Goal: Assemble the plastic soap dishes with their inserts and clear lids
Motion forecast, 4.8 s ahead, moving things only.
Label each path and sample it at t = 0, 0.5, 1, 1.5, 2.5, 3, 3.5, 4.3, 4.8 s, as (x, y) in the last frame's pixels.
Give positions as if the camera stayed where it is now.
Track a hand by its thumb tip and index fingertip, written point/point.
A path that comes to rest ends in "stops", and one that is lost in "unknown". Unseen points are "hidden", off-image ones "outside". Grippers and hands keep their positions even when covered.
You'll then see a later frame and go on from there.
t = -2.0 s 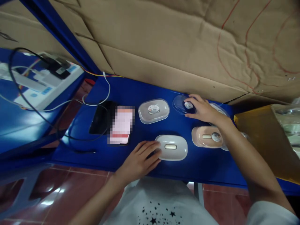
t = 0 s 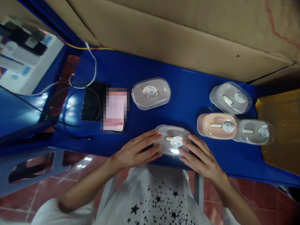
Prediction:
left hand: (158, 154)/(160, 148) (159, 150)/(164, 146) (160, 148)/(166, 140) (150, 145)/(152, 136) (135, 142)/(132, 148) (137, 136)/(139, 133) (144, 135)/(145, 138) (151, 140)/(153, 141) (158, 146)/(160, 136)
right hand: (184, 156)/(179, 150) (180, 153)/(177, 148) (181, 151)/(186, 141) (188, 148)/(199, 131) (196, 147)/(193, 138) (196, 151)/(192, 146) (198, 152)/(194, 144) (195, 150)/(192, 140) (193, 149)/(191, 138)

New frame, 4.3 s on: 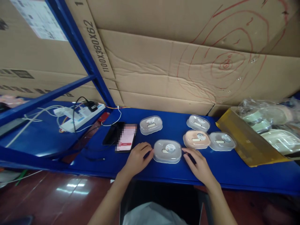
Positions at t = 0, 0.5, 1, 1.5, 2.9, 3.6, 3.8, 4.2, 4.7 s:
clear lid with sticker: (167, 151) (166, 150) (166, 149) (166, 147) (166, 117) (170, 121) stops
gray slotted insert: (167, 152) (166, 152) (166, 151) (166, 150) (167, 146) stops
clear lid with sticker: (151, 124) (151, 124) (151, 124) (151, 124) (151, 124) (149, 120) (148, 118) (147, 116) (147, 116)
clear lid with sticker: (197, 139) (197, 139) (197, 139) (197, 139) (187, 120) (184, 115) stops
left hand: (152, 149)/(153, 153) (157, 159)/(158, 147) (156, 157)/(157, 145) (155, 156)/(158, 144) (163, 130)/(163, 118) (151, 119)/(148, 114) (150, 119)/(149, 115) (157, 131)/(154, 128) (157, 124)/(156, 123)
right hand: (185, 156)/(181, 150) (184, 157)/(180, 148) (184, 157)/(180, 148) (183, 157)/(180, 147) (186, 127)/(184, 117) (198, 123)/(199, 118) (201, 122)/(199, 117) (193, 127)/(191, 125) (191, 128)/(190, 126)

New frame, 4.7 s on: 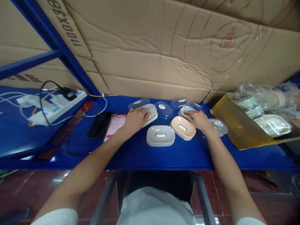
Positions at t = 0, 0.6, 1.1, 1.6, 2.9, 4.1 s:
gray slotted insert: (161, 136) (161, 136) (162, 136) (161, 123) (147, 120) (147, 120)
peach slotted insert: (183, 128) (183, 128) (183, 128) (180, 126) (167, 113) (167, 113)
clear lid with sticker: (217, 127) (217, 127) (217, 127) (217, 127) (210, 125) (200, 122)
gray slotted insert: (216, 128) (216, 128) (216, 128) (216, 128) (216, 128) (197, 124)
left hand: (149, 114)/(148, 113) (157, 121)/(158, 118) (163, 147)/(162, 139) (165, 133)/(163, 128) (166, 134)/(162, 133) (166, 136)/(162, 137)
right hand: (185, 117)/(185, 115) (186, 113)/(185, 110) (183, 116)/(181, 112) (178, 133)/(177, 130) (210, 128)/(205, 120) (200, 123)/(199, 115)

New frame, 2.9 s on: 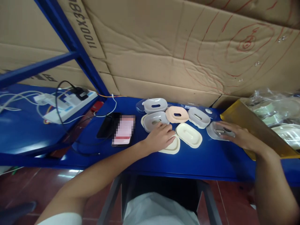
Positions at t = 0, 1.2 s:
clear lid with sticker: (221, 130) (211, 127)
gray slotted insert: (219, 131) (208, 129)
right hand: (221, 133)/(215, 124) (210, 127)/(209, 119)

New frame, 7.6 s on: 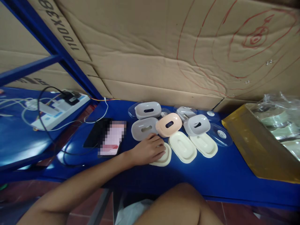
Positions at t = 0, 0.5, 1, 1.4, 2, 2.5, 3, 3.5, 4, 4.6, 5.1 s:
clear lid with sticker: (165, 114) (165, 114) (165, 114) (165, 114) (165, 114) (165, 114) (165, 114) (165, 114) (165, 114) (165, 112) (159, 144)
gray slotted insert: (145, 129) (145, 129) (145, 129) (145, 129) (145, 129) (146, 128) (149, 152) (152, 150) (154, 151) (160, 148) (156, 144)
cream soap dish base: (160, 154) (160, 154) (165, 152) (161, 154) (149, 157) (150, 152) hidden hidden hidden hidden hidden
peach slotted insert: (169, 124) (169, 124) (169, 124) (169, 124) (171, 128) (177, 135) (184, 133) stops
cream soap dish base: (183, 147) (183, 147) (183, 147) (185, 149) (189, 154) stops
left hand: (164, 151)/(162, 151) (164, 151)/(162, 151) (164, 165)/(167, 151) (156, 167)/(161, 156) (146, 167)/(152, 160) (145, 140)/(144, 127) (146, 165)/(151, 152) (148, 165)/(152, 150) (148, 163)/(158, 150) (153, 161)/(160, 147) (152, 160)/(150, 127)

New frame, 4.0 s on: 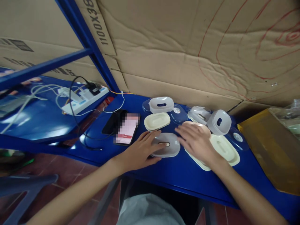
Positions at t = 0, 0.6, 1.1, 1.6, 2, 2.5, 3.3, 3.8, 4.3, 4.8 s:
clear lid with sticker: (179, 114) (179, 109) (171, 139) (166, 140) (167, 138) (161, 125) stops
gray slotted insert: (165, 145) (171, 143) (168, 139) (166, 141) (166, 140) (161, 127) stops
peach slotted insert: (197, 131) (197, 131) (197, 131) (197, 131) (197, 131) (194, 127) (188, 147) (183, 153) (180, 151) (180, 150)
cream soap dish base: (200, 157) (200, 157) (200, 157) (200, 157) (200, 157) (200, 151) (186, 159) hidden hidden hidden
gray slotted insert: (219, 122) (219, 122) (219, 122) (219, 122) (219, 122) (219, 122) (219, 122) (219, 122) (227, 128) (206, 130)
cream soap dish base: (225, 150) (225, 150) (225, 150) (225, 150) (225, 150) (225, 150) (225, 150) (225, 150) (225, 150) (219, 148)
left hand: (159, 156)/(170, 144) (163, 155)/(172, 142) (162, 154)/(164, 121) (164, 152)/(168, 125) (162, 148)/(166, 126) (161, 145)/(171, 142) (175, 157)/(184, 148) (173, 162)/(179, 151) (169, 159)/(171, 155) (170, 157)/(171, 153)
right hand: (178, 136)/(174, 129) (177, 114)/(179, 106) (175, 152)/(171, 133) (170, 154)/(164, 136) (176, 151)/(171, 133) (195, 140)/(193, 133) (195, 160)/(189, 154) (198, 164)/(187, 156) (223, 133)/(230, 129) (214, 148)/(211, 140)

